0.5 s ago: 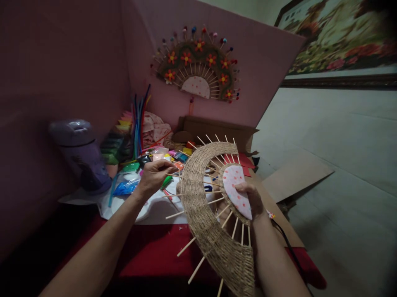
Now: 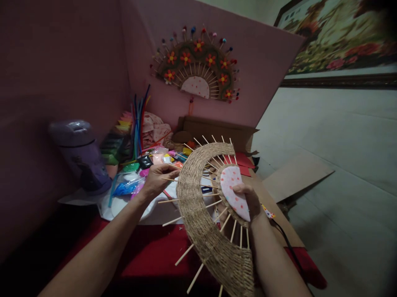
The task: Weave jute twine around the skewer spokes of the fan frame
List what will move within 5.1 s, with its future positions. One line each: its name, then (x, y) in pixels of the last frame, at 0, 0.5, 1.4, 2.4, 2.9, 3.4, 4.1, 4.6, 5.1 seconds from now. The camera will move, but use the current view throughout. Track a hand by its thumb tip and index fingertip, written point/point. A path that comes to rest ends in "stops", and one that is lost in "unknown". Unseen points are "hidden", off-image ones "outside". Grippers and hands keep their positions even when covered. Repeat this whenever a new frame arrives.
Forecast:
jute-woven fan frame with skewer spokes and a pink dotted hub: (223, 181) (223, 183) (221, 187) (230, 170) (234, 162) (264, 158) (263, 157) (237, 160) (186, 158)
left hand: (182, 172)/(180, 173) (175, 165)/(171, 168) (177, 170)/(176, 169) (191, 183)/(192, 184) (194, 196)/(195, 194) (175, 182)/(182, 178) (199, 173)/(199, 172) (226, 173)/(228, 176) (175, 154)/(182, 150)
right hand: (234, 191)/(223, 183) (234, 193)/(221, 186) (234, 198)/(219, 191) unknown

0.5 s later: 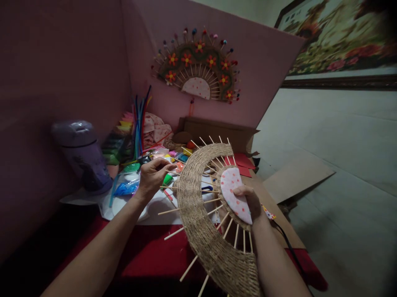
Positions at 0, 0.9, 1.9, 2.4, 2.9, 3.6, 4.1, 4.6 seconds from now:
jute-woven fan frame with skewer spokes and a pink dotted hub: (223, 183) (222, 188) (230, 171) (234, 163) (265, 158) (264, 158) (238, 161) (187, 158)
left hand: (176, 166)/(172, 168) (178, 170)/(176, 170) (192, 184)/(192, 184) (195, 196)/(196, 195) (176, 183)/(182, 178) (199, 173)/(199, 172) (227, 173)/(228, 177) (175, 154)/(182, 151)

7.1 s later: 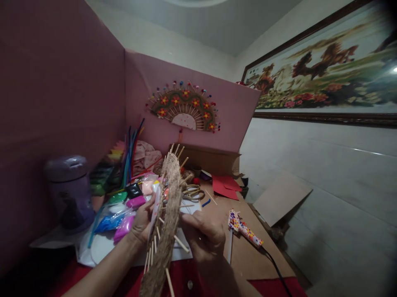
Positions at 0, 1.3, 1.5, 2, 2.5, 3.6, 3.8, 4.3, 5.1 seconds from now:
jute-woven fan frame with skewer spokes and a pink dotted hub: (163, 206) (167, 206) (164, 195) stops
left hand: (161, 196)/(167, 197) (164, 197)/(173, 197) (159, 194)/(166, 194) (157, 193)/(160, 189) (156, 195)/(160, 191) unknown
right hand: (184, 229)/(181, 219) (187, 207)/(180, 193) (199, 200)/(192, 193) (204, 202)/(201, 196) (210, 204)/(207, 198) (208, 206)/(205, 202) (209, 206)/(206, 201) (207, 208)/(204, 203) (205, 207)/(202, 203)

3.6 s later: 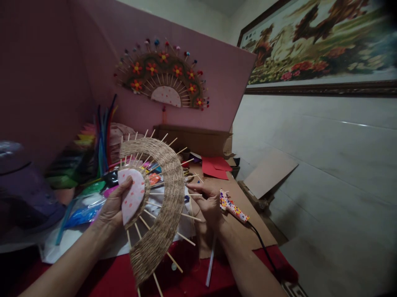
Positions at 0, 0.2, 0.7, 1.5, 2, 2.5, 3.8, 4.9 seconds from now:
jute-woven fan frame with skewer spokes and a pink dotted hub: (142, 184) (142, 184) (142, 183) (142, 182) (139, 179) (139, 178) (136, 176) (131, 173)
right hand: (190, 191)/(187, 187) (192, 191)/(188, 186) (189, 194)/(186, 188) (188, 192)/(184, 189) (189, 193)/(185, 191) (187, 196)/(186, 197) (182, 202)/(180, 197) (186, 198)/(180, 204)

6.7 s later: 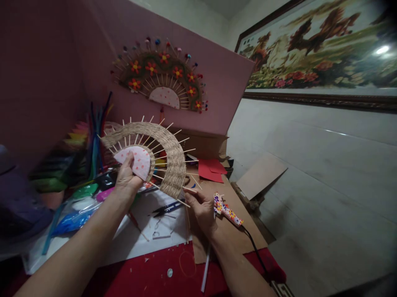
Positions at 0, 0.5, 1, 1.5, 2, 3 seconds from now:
jute-woven fan frame with skewer spokes and a pink dotted hub: (143, 151) (141, 151) (147, 150) (131, 133) (128, 135) (134, 140)
left hand: (132, 154)/(135, 150) (130, 152)/(133, 150) (150, 158)/(149, 153) (146, 148)/(149, 144) (139, 146)/(139, 139) (145, 151)/(145, 145)
right hand: (186, 195)/(183, 190) (187, 198)/(183, 199) (187, 200)/(182, 195) (192, 195)/(190, 191) (183, 203)/(179, 196) (197, 189)/(196, 192)

